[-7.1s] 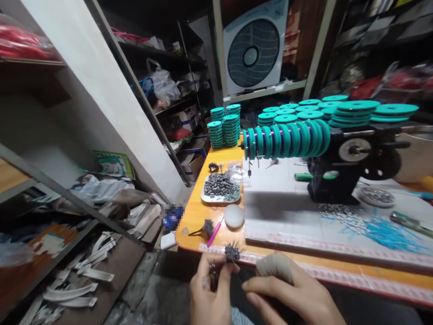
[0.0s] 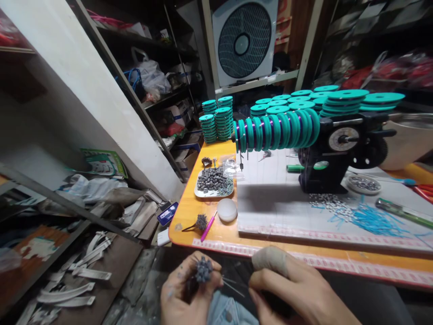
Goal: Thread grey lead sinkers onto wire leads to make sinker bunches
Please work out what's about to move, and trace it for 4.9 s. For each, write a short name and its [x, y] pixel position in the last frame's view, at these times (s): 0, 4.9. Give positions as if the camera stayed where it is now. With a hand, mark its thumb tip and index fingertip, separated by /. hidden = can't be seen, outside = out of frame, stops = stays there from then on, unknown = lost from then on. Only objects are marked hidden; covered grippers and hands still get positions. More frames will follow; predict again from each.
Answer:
right hand: [265, 278]/[257, 300] [263, 287]/[247, 277]

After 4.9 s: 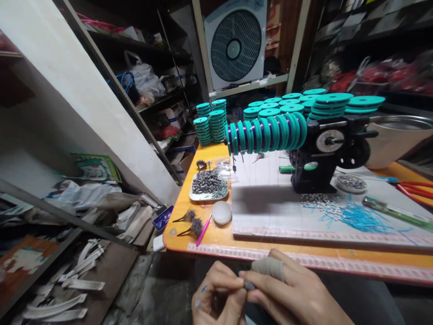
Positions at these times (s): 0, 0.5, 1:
right hand: [256, 292]/[241, 282] [254, 281]/[233, 263] [242, 299]/[232, 320]

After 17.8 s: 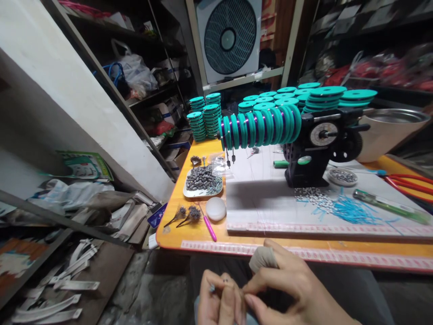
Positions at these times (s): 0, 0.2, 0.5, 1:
right hand: [252, 284]/[246, 300] [272, 277]/[268, 291] [261, 277]/[257, 291] [262, 276]/[257, 285]

